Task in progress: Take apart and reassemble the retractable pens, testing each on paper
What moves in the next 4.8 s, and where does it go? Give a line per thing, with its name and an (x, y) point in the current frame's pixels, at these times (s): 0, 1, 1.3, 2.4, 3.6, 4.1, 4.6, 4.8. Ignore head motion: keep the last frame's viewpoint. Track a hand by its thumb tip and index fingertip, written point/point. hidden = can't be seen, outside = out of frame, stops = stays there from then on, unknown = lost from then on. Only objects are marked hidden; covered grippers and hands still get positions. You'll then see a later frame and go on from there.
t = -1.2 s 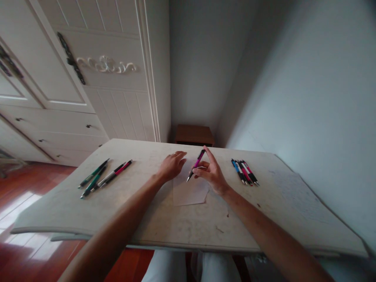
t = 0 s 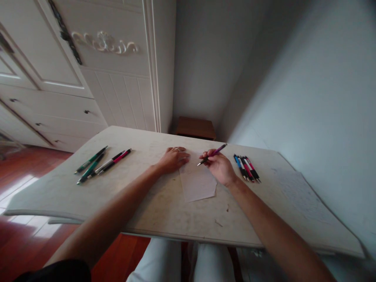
purple retractable pen: (213, 154) (213, 156) (211, 161) (207, 167) (205, 168) (206, 165) (227, 150) (228, 149)
right hand: (209, 157)/(210, 153) (221, 143)/(206, 154) (201, 159)/(197, 160) (196, 167)/(195, 171) (196, 169)/(193, 171) (197, 166)/(194, 167) (216, 149)/(215, 156) (219, 146)/(220, 149)

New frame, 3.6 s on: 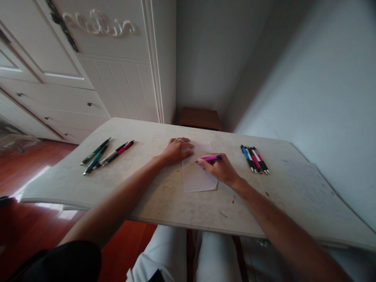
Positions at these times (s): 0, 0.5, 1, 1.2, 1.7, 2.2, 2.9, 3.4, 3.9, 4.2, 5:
purple retractable pen: (210, 159) (210, 156) (233, 140) (235, 139) (219, 146) (214, 160) (247, 146) (281, 150) (273, 157) (264, 157) (265, 161)
right hand: (200, 160)/(197, 162) (201, 157)/(198, 159) (221, 140)/(220, 146) (225, 135)/(226, 139) (212, 146)/(225, 130) (205, 152)/(205, 146) (249, 135)/(246, 140) (286, 147)/(294, 147) (276, 157)/(285, 161) (267, 161)/(267, 161) (276, 165)/(269, 163)

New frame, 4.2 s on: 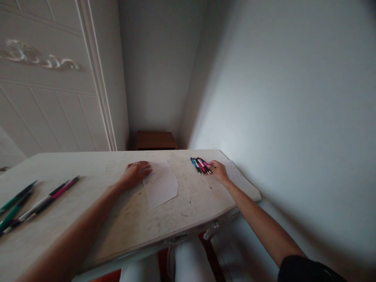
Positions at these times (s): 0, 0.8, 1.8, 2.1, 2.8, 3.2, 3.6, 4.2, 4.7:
pink retractable pen barrel: (63, 190) (63, 190) (63, 190) (62, 193) (150, 160) (154, 163) (161, 169) (165, 168) (165, 168)
black pen grip section: (42, 207) (42, 207) hidden hidden (159, 165) hidden hidden hidden hidden
left hand: (151, 169)/(152, 168) (150, 168)/(150, 166) (48, 207)/(49, 205) (52, 204)/(55, 210) (148, 155)/(139, 151) (160, 154)/(160, 157) (165, 170)/(167, 168) (167, 169)/(168, 171) (167, 168)/(165, 174)
right hand: (208, 165)/(208, 166) (212, 167)/(209, 167) (172, 171)/(169, 171) (173, 170)/(169, 171) (174, 169)/(170, 169) (175, 164)/(172, 164) (167, 160)/(172, 173) (170, 161)/(171, 172) (169, 163)/(170, 171)

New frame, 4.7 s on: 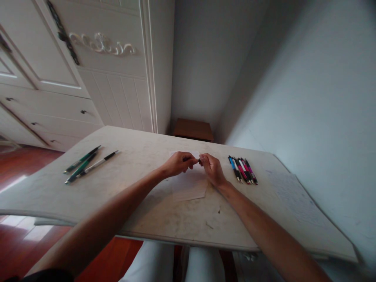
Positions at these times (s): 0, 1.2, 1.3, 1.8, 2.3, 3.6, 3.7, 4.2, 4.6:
pink retractable pen barrel: (196, 161) (187, 152) (186, 152) (186, 152) (185, 151) (191, 156) (191, 156) (194, 151) (193, 153)
black pen grip section: hidden (200, 155) (199, 154) (199, 154) (196, 155) (205, 161) (205, 160) (208, 157) (208, 157)
left hand: (198, 161)/(194, 167) (190, 149)/(184, 157) (189, 148)/(183, 158) (188, 148)/(182, 157) (188, 151)/(185, 152) (194, 158)/(190, 156) (195, 156)/(190, 158) (195, 157)/(192, 146) (189, 149)/(184, 163)
right hand: (202, 156)/(201, 165) (208, 152)/(207, 160) (206, 154)/(206, 157) (206, 153)/(205, 159) (214, 158)/(209, 159) (200, 162)/(198, 163) (200, 162)/(199, 161) (204, 158)/(203, 157) (203, 160)/(202, 158)

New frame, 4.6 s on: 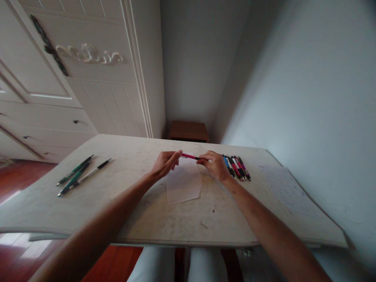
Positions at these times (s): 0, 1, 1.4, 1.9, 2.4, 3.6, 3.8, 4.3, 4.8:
pink retractable pen barrel: (186, 155) (184, 157) (183, 160) (184, 159) (185, 157) (182, 156) (180, 155) (176, 157) (174, 160)
left hand: (181, 151)/(177, 165) (184, 156)/(181, 151) (179, 150)/(178, 155) (183, 154)/(180, 160) (184, 158)/(182, 151) (179, 150)/(174, 161) (177, 154)/(174, 158) (173, 158)/(172, 156) (169, 160)/(170, 159)
right hand: (196, 161)/(195, 160) (195, 163)/(196, 164) (193, 166)/(194, 168) (194, 164)/(196, 167) (196, 164)/(198, 165) (198, 161)/(203, 162) (202, 160)/(204, 161) (206, 161)/(205, 161) (205, 161)/(204, 160)

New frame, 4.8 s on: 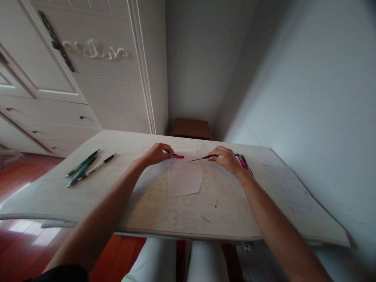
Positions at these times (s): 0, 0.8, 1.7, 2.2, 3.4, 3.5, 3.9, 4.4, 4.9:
thin pen ink refill: (197, 159) (193, 159) (192, 157) (192, 158) (186, 160) stops
left hand: (172, 156)/(173, 155) (185, 163)/(188, 160) (186, 159)/(187, 160) (185, 157)/(186, 158) (181, 158)/(181, 157) (181, 158)/(180, 157) (180, 157)/(181, 157) stops

